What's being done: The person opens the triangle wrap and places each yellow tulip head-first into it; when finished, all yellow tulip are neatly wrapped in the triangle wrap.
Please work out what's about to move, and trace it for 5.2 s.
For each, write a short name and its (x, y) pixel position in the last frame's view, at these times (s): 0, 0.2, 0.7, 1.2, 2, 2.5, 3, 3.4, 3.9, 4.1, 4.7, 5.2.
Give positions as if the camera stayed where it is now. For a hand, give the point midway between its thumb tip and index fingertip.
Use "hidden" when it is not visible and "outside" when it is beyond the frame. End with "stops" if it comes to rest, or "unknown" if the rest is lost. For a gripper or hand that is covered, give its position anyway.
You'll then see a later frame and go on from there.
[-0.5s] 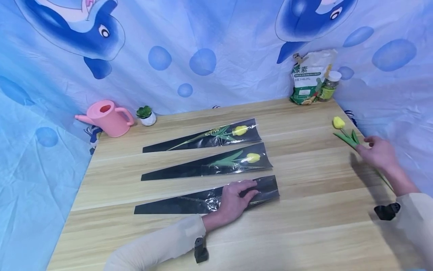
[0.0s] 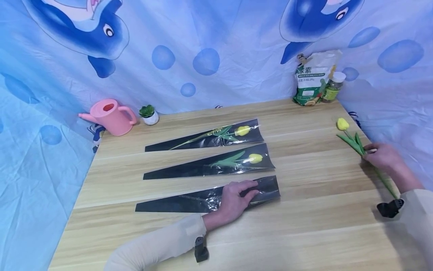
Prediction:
yellow tulip with green stem: (362, 156) (360, 157) (354, 159) (344, 156) (337, 154) (344, 157) (321, 167) (306, 174) (299, 176) (296, 178) (281, 183) (274, 184)

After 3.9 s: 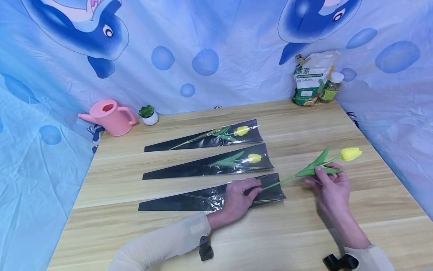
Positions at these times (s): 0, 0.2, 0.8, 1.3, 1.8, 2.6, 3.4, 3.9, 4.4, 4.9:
yellow tulip with green stem: (298, 175) (294, 177) (280, 182) (272, 184) (271, 183) (267, 185) (266, 187) stops
right hand: (319, 166) (315, 169) (297, 178) (296, 182) (298, 179) (296, 181) (302, 177) (296, 179) (287, 185) (286, 186)

